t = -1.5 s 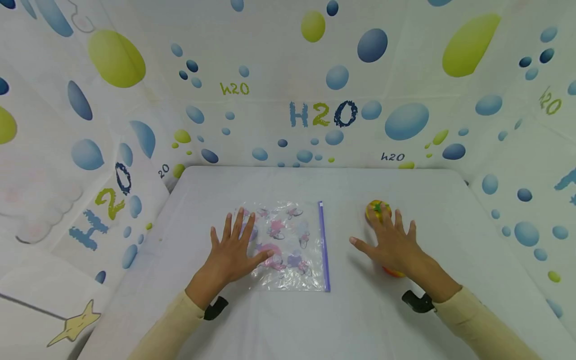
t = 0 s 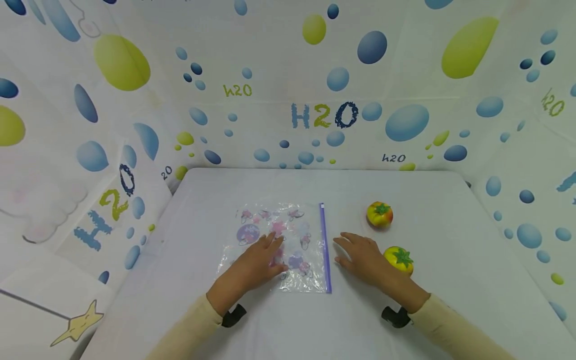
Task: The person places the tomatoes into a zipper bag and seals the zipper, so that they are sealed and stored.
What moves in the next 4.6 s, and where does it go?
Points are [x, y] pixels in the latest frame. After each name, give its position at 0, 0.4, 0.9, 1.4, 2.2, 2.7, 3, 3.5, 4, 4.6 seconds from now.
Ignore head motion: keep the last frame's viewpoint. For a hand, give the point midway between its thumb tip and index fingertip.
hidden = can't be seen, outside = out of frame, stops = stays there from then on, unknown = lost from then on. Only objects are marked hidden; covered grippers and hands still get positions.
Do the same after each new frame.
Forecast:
left hand: [277, 253] [282, 262] [282, 264] [283, 264] [295, 250] unknown
right hand: [329, 249] [323, 255] [322, 255] [320, 257] [317, 260] stops

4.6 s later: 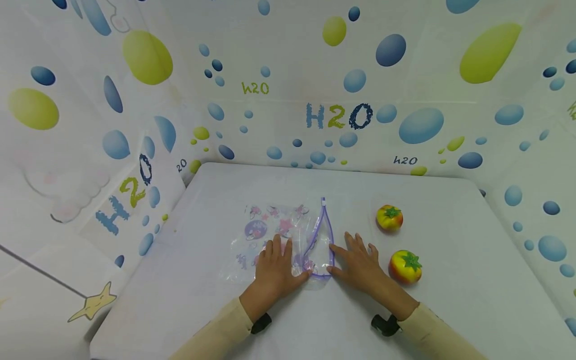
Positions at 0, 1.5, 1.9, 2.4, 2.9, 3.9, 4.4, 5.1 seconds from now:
right hand: [323, 258] [323, 258] [323, 256] [341, 241] [368, 238] [398, 257] [399, 264] [399, 265]

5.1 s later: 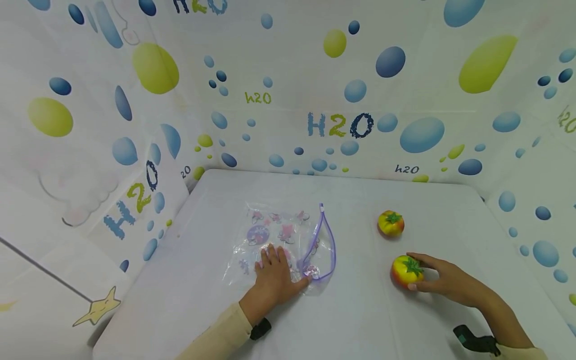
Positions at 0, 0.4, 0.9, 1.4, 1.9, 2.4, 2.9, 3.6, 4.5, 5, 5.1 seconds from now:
yellow-red tomato with green top: [407, 272] [405, 271] [400, 264] [375, 255] [352, 249] [334, 250] [328, 249] [326, 250] [319, 249] [310, 242] [309, 241]
right hand: [401, 270] [399, 269] [393, 264] [369, 254] [345, 248] [327, 249] [321, 250] [319, 250] [308, 247] stops

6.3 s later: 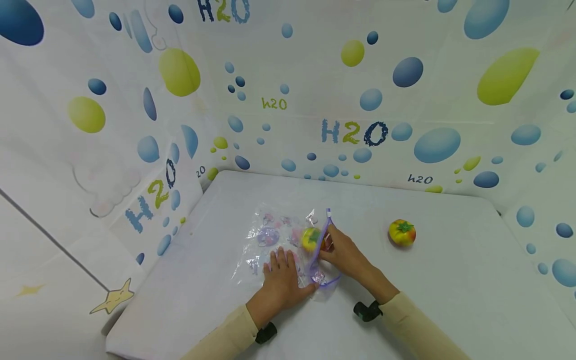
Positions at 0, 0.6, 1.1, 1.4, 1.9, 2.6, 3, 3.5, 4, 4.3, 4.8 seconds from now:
yellow-red tomato with green top: [313, 240] [306, 237] [300, 227] stops
right hand: [313, 246] [311, 246] [306, 242] [305, 244] [313, 250] [362, 224] [384, 224] [396, 229] stops

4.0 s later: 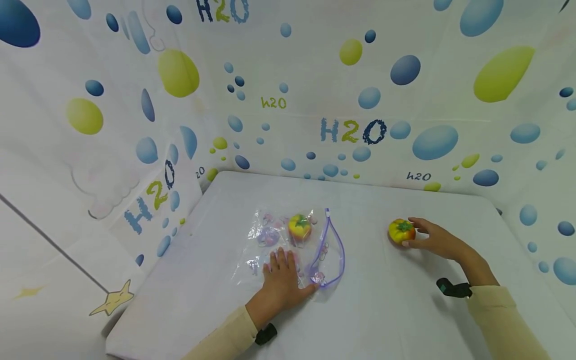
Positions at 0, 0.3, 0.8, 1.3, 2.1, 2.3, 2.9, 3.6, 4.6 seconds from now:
yellow-red tomato with green top: [401, 232] [402, 231] [402, 232] [394, 230] [361, 240] [355, 244] [338, 250] [335, 251] [321, 252]
right hand: [398, 231] [397, 232] [398, 231] [389, 230] [357, 241] [351, 243] [335, 249] [330, 250] [317, 252]

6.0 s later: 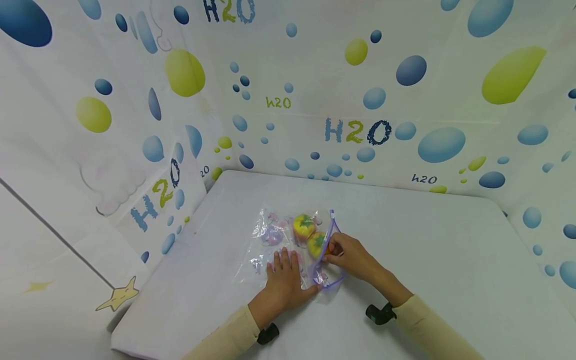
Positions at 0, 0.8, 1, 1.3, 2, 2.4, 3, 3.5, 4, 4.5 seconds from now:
clear printed bag with purple zipper: hidden [291, 248] [290, 248] [292, 249] [296, 252] [298, 252] [303, 252] [303, 251] [304, 252] [306, 257]
right hand: [321, 256] [318, 255] [318, 254] [319, 251] [333, 258] [339, 270] [342, 295] [340, 303] [349, 302] [364, 283]

